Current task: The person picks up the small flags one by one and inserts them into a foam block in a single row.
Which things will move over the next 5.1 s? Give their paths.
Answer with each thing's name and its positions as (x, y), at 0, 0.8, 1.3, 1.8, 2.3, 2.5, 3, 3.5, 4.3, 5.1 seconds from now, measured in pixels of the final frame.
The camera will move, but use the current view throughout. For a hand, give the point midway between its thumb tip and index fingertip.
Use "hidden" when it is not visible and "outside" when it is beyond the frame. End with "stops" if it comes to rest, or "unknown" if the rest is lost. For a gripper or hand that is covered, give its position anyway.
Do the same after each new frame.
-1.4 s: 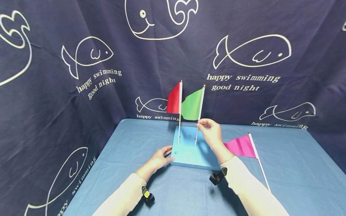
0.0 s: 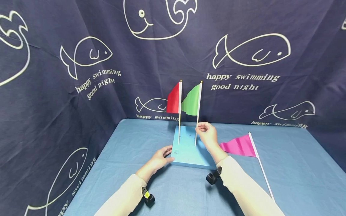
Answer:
right hand: (200, 128) (199, 131) (199, 131) (200, 132) (208, 132) (214, 133) (227, 137) (243, 142) (258, 156) (267, 165)

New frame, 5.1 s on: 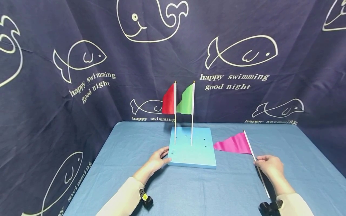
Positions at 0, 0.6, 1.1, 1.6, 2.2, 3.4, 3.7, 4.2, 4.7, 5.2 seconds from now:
small pink flag on a white stick: (243, 147) (246, 145) (247, 144) (248, 143) (245, 141) (239, 119) (233, 115) (226, 109) (220, 101) (213, 102)
right hand: (261, 161) (261, 161) (262, 162) (262, 163) (258, 160) (246, 139) (240, 134) (231, 128) (225, 120) (218, 120)

